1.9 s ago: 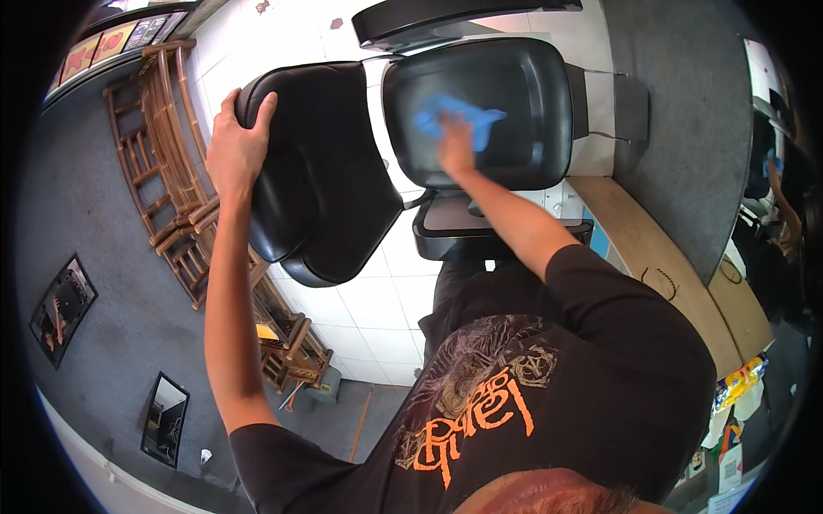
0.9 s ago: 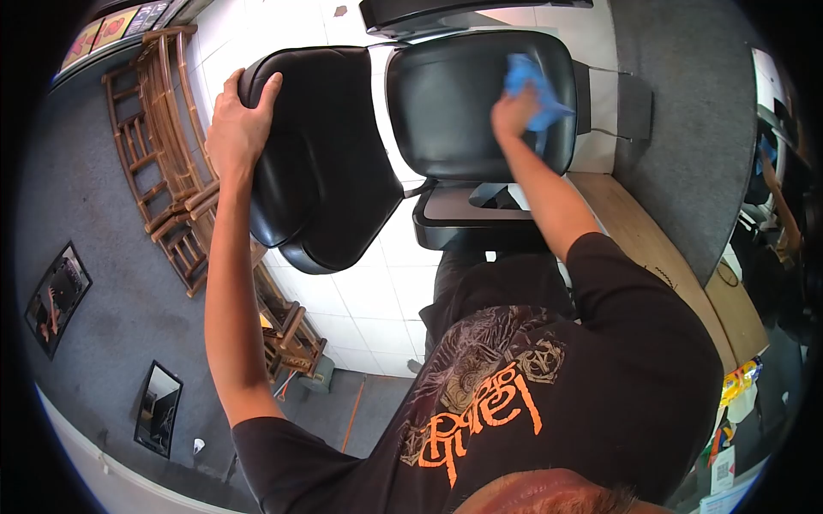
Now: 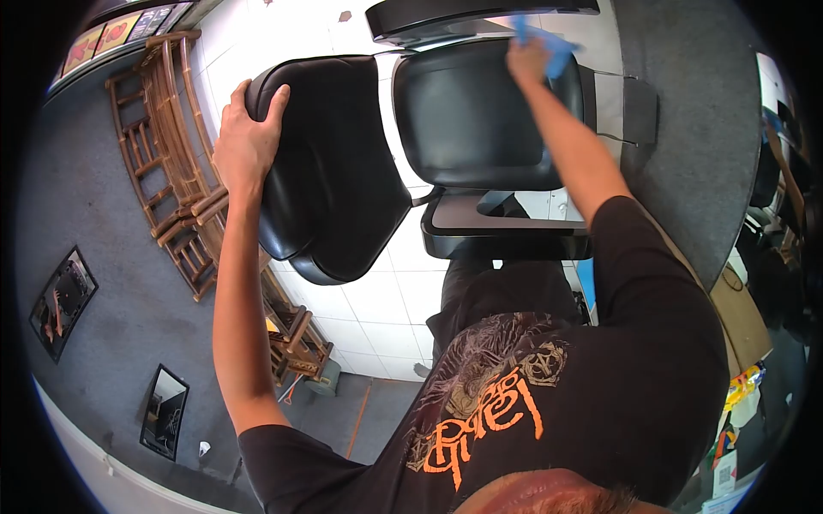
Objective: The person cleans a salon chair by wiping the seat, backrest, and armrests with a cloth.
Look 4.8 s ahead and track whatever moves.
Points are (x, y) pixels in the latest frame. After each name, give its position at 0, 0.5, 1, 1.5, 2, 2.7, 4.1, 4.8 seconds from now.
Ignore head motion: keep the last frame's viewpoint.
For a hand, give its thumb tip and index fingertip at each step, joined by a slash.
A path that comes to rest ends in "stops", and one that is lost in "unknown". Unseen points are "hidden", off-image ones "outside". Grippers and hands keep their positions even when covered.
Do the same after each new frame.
blue cleaning cloth: (545, 46) (454, 155) (584, 60) (570, 185) (509, 183) (434, 120) (544, 138) (429, 109)
right hand: (513, 43)/(527, 38) (470, 176)/(450, 166) (575, 69)/(583, 64) (537, 181)/(544, 177) (525, 165)/(512, 163) (444, 148)/(434, 133) (561, 159)/(545, 142) (427, 137)/(419, 116)

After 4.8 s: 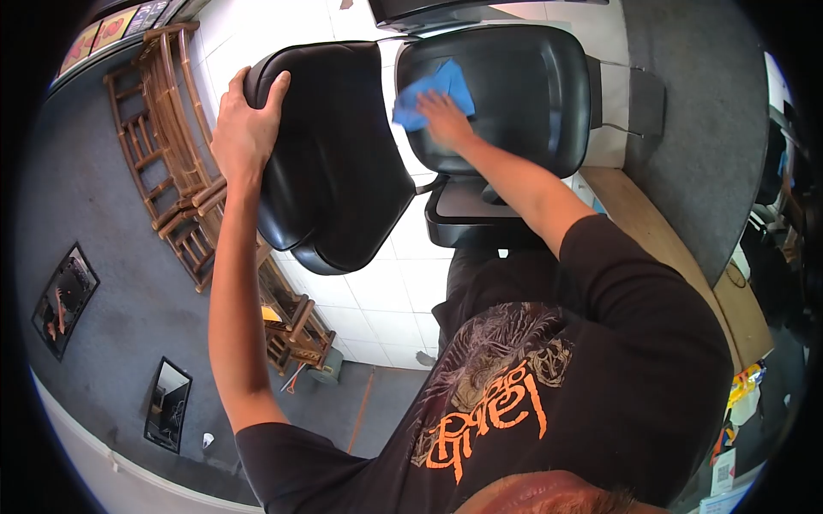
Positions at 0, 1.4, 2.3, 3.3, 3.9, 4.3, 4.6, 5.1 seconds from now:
blue cleaning cloth: (433, 96) (540, 145) (447, 160) (645, 209) (459, 256) (483, 265) (508, 274) (550, 290)
left hand: (286, 74)/(242, 73) (285, 75)/(242, 72) (285, 75)/(241, 73) (284, 76)/(240, 69) (287, 68)/(248, 58) unknown
right hand: (431, 124)/(423, 103) (546, 168)/(542, 156) (461, 182)/(449, 179) (635, 219)/(648, 212) (463, 276)/(445, 262) unknown

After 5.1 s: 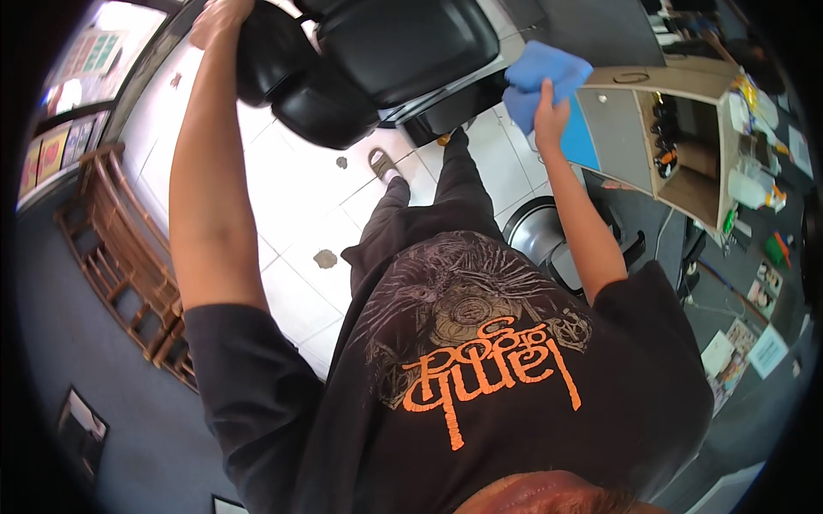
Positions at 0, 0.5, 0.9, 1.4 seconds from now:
blue cleaning cloth: (543, 81) (400, 164) (533, 114) (448, 116)
right hand: (543, 80)/(540, 79) (406, 183)/(387, 169) (543, 109)/(536, 117) (438, 147)/(437, 117)

